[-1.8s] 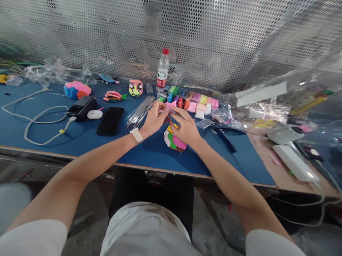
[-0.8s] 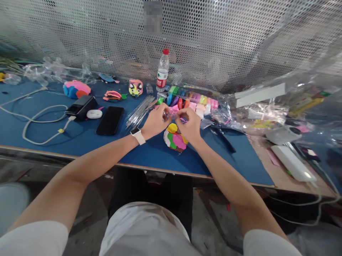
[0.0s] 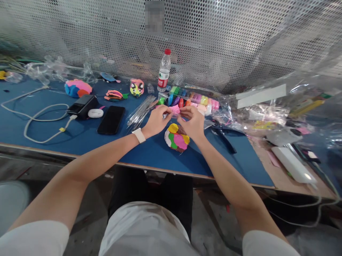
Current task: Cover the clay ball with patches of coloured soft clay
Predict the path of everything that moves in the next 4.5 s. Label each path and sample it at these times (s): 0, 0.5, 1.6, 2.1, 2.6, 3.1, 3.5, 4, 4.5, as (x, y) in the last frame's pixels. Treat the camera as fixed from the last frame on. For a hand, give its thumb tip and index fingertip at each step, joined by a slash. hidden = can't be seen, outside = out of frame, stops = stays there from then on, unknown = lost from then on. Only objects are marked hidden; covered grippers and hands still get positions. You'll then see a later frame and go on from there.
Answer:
pink soft clay piece: (175, 110) (175, 113) (174, 114) (175, 116) (174, 116) (172, 120) (171, 125) (165, 120) (177, 103)
small clear plastic clay wrapper: (174, 112) (174, 113) (174, 114) (174, 115) (174, 115) (173, 119) (173, 122) (168, 118) (176, 105)
left hand: (171, 114)/(171, 115) (171, 117)/(169, 111) (174, 118)/(174, 112) (175, 117)/(174, 114) (169, 113)/(172, 113) (171, 115)/(173, 116) (172, 117)/(175, 118) (178, 120)/(172, 116) (176, 109)/(172, 110)
right hand: (175, 116)/(180, 111) (173, 117)/(184, 115) (175, 119)/(182, 115) (173, 117)/(184, 113) (171, 116)/(185, 112) (174, 122)/(182, 115) (176, 127)/(182, 120) (192, 133)/(193, 136) (188, 121)/(182, 127)

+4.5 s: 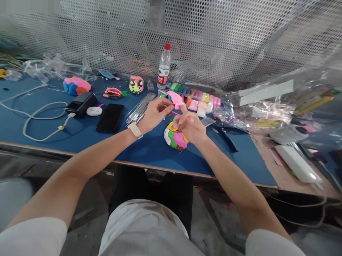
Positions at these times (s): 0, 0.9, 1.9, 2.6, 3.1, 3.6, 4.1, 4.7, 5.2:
pink soft clay piece: (176, 100) (173, 107) (156, 124) (168, 114) (170, 110) (178, 108) (180, 112) (182, 114) (183, 114)
small clear plastic clay wrapper: (175, 102) hidden (160, 118) (168, 114) (169, 111) (175, 109) (176, 113) (177, 116) (177, 116)
left hand: (175, 106)/(172, 107) (171, 109)/(171, 111) (150, 122)/(161, 120) (165, 118)/(171, 113) (173, 114)/(172, 97) (173, 113)/(177, 107) (175, 116)/(174, 113) (171, 117)/(170, 117) (173, 119)/(173, 119)
right hand: (187, 118)/(181, 125) (163, 126)/(160, 126) (173, 119)/(171, 118) (170, 119)/(172, 113) (172, 117)/(174, 114) (174, 115)/(176, 115) (178, 114)/(176, 107) (173, 115)/(174, 114) (176, 113)/(176, 116)

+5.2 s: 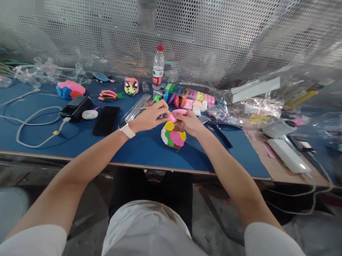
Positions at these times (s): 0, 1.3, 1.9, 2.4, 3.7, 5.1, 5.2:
pink soft clay piece: (178, 113) (183, 114) (182, 111) (182, 113) (173, 109) (176, 106) (176, 105)
small clear plastic clay wrapper: (173, 116) (177, 116) (175, 114) (176, 112) (169, 107) stops
left hand: (169, 119)/(169, 119) (173, 121)/(173, 121) (171, 113)/(169, 116) (171, 116)/(170, 117) (166, 108)/(166, 109) (168, 103)/(163, 108) (166, 102)/(162, 108)
right hand: (171, 113)/(172, 116) (173, 112)/(173, 114) (170, 117)/(179, 107) (174, 112)/(175, 112) (172, 109)/(174, 109) (172, 111)/(173, 108) (176, 108)/(175, 108)

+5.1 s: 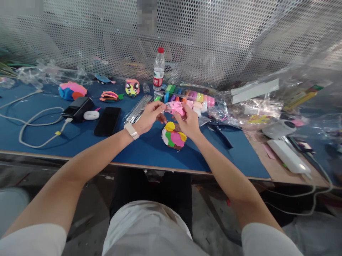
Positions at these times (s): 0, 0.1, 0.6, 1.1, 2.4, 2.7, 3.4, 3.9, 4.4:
pink soft clay piece: (177, 107) (177, 106) (176, 107) (192, 103) (175, 114) (175, 115) (181, 116) stops
left hand: (169, 104)/(164, 109) (167, 103)/(163, 109) (169, 106)/(164, 111) (169, 107)/(163, 112) (168, 112)/(166, 114) (171, 111)/(169, 115) (165, 108)/(164, 109) (171, 110)/(163, 111) (171, 110)/(165, 110)
right hand: (173, 112)/(174, 109) (177, 109)/(176, 109) (176, 109)/(173, 104) (193, 102)/(188, 95) (174, 115)/(168, 104) (175, 112)/(169, 102) (169, 115)/(171, 115) (170, 115)/(171, 114) (172, 112)/(173, 112)

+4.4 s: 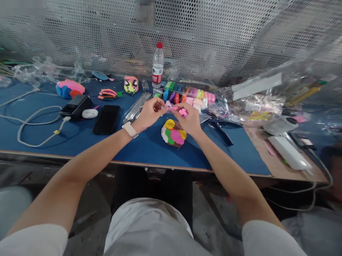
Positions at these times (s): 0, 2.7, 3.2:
left hand: (171, 107)/(164, 107) (113, 126)/(110, 103) (112, 122)/(105, 105)

